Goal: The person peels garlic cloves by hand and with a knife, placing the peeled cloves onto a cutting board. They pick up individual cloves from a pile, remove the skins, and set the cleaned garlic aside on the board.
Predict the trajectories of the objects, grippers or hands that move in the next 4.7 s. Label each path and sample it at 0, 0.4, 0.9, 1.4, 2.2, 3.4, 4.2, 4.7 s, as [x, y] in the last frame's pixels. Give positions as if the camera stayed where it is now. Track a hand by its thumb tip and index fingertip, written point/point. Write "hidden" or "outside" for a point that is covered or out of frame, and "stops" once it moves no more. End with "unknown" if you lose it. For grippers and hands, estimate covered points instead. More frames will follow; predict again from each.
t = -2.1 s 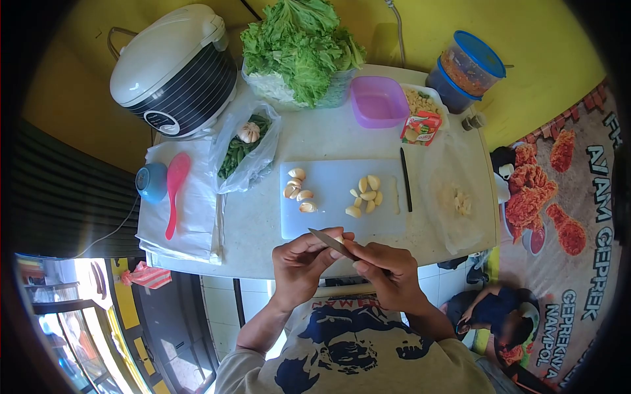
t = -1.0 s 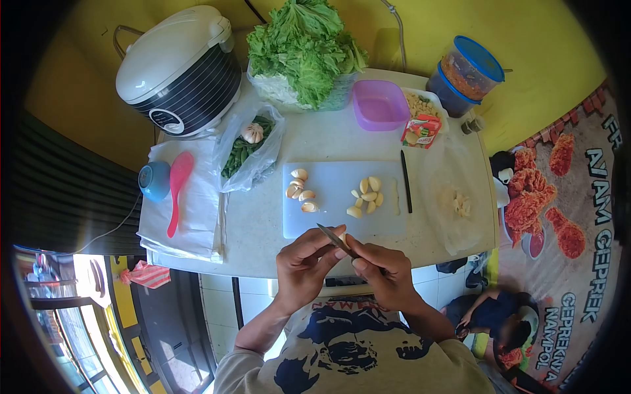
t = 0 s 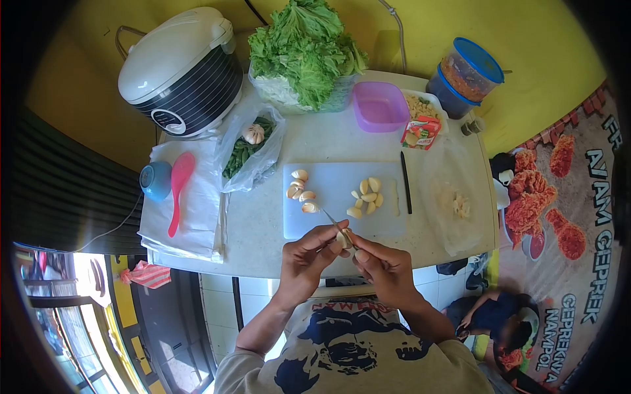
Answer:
small kitchen knife: [349, 243] [348, 245] [339, 256] [338, 253] [351, 243] [337, 251] [346, 242] [361, 238]
left hand: [341, 247]/[344, 224] [335, 245]/[339, 230] [324, 242]/[330, 231] [326, 243]/[331, 231] [327, 238]/[337, 229] [328, 243]/[333, 229] [338, 245]/[346, 230] [340, 242]/[334, 216]
right hand: [361, 255]/[348, 233] [360, 258]/[347, 233] [350, 268]/[344, 240] [350, 265]/[343, 240] [358, 264]/[347, 239] [350, 263]/[341, 241] [356, 254]/[352, 223] [370, 250]/[363, 227]

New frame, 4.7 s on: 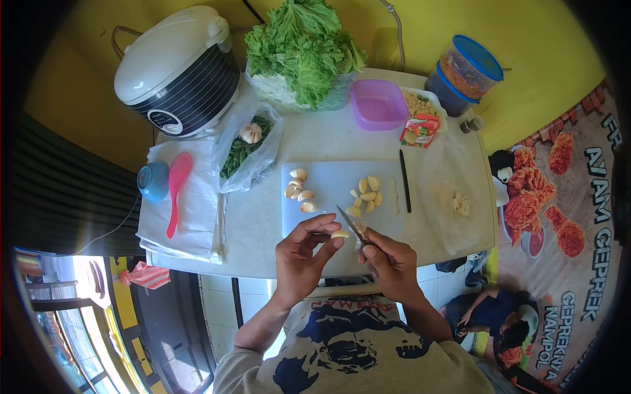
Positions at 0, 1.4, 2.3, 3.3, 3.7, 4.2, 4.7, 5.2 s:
small kitchen knife: [361, 238] [477, 201] [346, 245] [338, 256] [353, 242] [358, 237] [338, 253] [341, 247]
slim garlic clove: [339, 234] [351, 196] stops
plump garlic clove: [308, 207] [314, 207] [328, 226] [335, 239] [341, 238] [339, 233] [335, 234] [332, 234]
left hand: [339, 242]/[333, 216] [310, 214]/[310, 199] [321, 230]/[328, 214] [325, 242]/[341, 222] [345, 246]/[339, 212] [324, 236]/[340, 224] [325, 243]/[335, 227] [318, 243]/[332, 233]
right hand: [370, 250]/[362, 227] [480, 213]/[482, 194] [359, 256]/[361, 223] [351, 269]/[340, 246] [364, 251]/[347, 234] [371, 246]/[349, 231] [350, 264]/[351, 225] [352, 258]/[348, 233]

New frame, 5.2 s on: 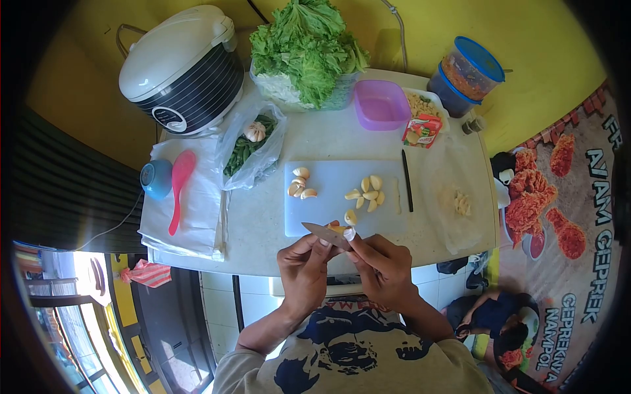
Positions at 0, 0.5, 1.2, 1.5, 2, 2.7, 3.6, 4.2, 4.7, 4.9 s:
small kitchen knife: [344, 244] [361, 237] [477, 195] [477, 201] [479, 195] [357, 249] [356, 248] [353, 248] [370, 223] [374, 221]
plump garlic clove: [335, 230] [339, 228] [339, 228] [339, 228] [340, 226] [349, 236] [349, 236] [347, 233] [348, 236] [352, 237]
left hand: [321, 240]/[335, 230] [319, 227]/[337, 215] [326, 227]/[340, 217] [327, 229]/[339, 215] [338, 238]/[338, 216] [344, 249]/[349, 233] [343, 250]/[347, 240] [339, 242]/[344, 224] [342, 245]/[343, 228] [347, 245]/[348, 228]
right hand: [355, 256]/[351, 230] [376, 241]/[351, 226] [480, 204]/[482, 192] [479, 206]/[477, 198] [483, 203]/[484, 192] [370, 262]/[365, 228] [367, 261]/[359, 231] [366, 260]/[353, 235] [377, 240]/[367, 215] [383, 238]/[374, 213]

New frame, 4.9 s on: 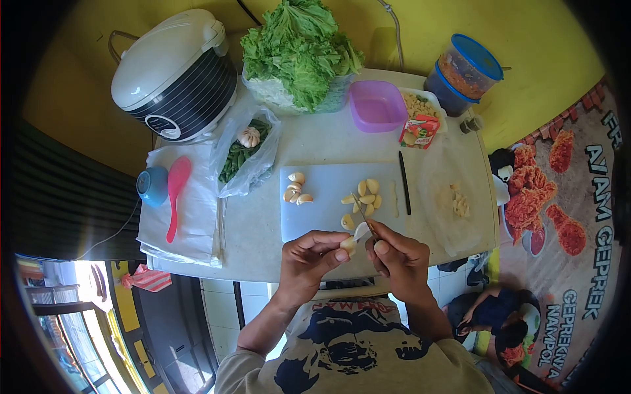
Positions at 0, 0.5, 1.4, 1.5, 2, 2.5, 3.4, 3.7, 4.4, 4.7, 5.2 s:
small kitchen knife: [370, 229] [477, 191] [347, 264] [345, 262] [342, 265] [371, 252] [359, 254] [359, 249] [345, 260] [341, 259] [337, 260]
plump garlic clove: [348, 244] [334, 233] [344, 243] [344, 243] [343, 247] [341, 254] [342, 258] [343, 247] [333, 240] stops
left hand: [343, 252]/[343, 235] [329, 241]/[329, 222] [333, 251]/[343, 228] [333, 256]/[342, 230] [333, 256]/[342, 233] [332, 257]/[339, 237] [347, 267]/[347, 244] [341, 257]/[342, 241] [316, 241]/[323, 232] [319, 242]/[326, 234] [324, 246]/[334, 224]
right hand: [379, 246]/[369, 220] [479, 201]/[479, 190] [367, 276]/[355, 250] [365, 274]/[353, 250] [364, 278]/[349, 257] [377, 266]/[367, 238] [372, 266]/[355, 245] [374, 259]/[352, 240] [356, 268]/[356, 229] [353, 270]/[346, 240] [356, 271]/[339, 249]

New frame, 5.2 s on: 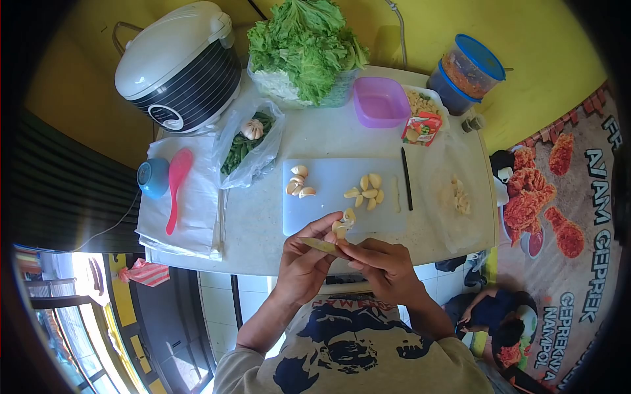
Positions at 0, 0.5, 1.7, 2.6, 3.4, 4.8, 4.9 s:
small kitchen knife: [341, 252] [368, 236] [479, 193] [353, 252] [345, 253] [351, 248] [352, 248]
plump garlic clove: [339, 230] [341, 233] [341, 207] stops
curved garlic clove: [307, 191] [307, 191] [307, 191] [340, 231] [339, 242] stops
left hand: [328, 238]/[338, 216] [332, 237]/[337, 211] [303, 203]/[306, 186] [337, 237]/[340, 222] [335, 253]/[337, 239] [340, 246]/[340, 225] [340, 250]/[342, 229]
right hand: [359, 264]/[343, 241] [373, 250]/[366, 221] [483, 206]/[489, 186] [364, 259]/[362, 225] [355, 261]/[345, 234] [362, 258]/[350, 236] [363, 257]/[349, 237]

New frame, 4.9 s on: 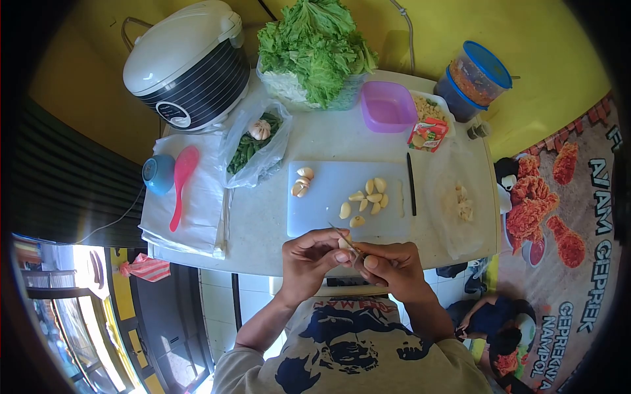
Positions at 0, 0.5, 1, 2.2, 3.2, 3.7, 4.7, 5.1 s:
small kitchen knife: [356, 251] [375, 227] [470, 190] [353, 279] [379, 261] [356, 268] [351, 253] [361, 246]
curved garlic clove: [345, 244] [349, 251] [343, 239] [349, 259] [353, 267] [353, 255] [348, 248] [348, 245]
left hand: [343, 253]/[346, 232] [347, 261]/[349, 242] [342, 250]/[340, 222] [334, 263]/[354, 249] [341, 275]/[353, 251] [349, 270]/[352, 247] [345, 259]/[346, 237] [343, 256]/[346, 231]
right hand: [366, 260]/[353, 240] [380, 240]/[366, 222] [474, 199]/[474, 189] [368, 285]/[354, 265] [386, 273]/[370, 251] [364, 279]/[358, 243] [361, 267]/[355, 235] [372, 255]/[354, 235]

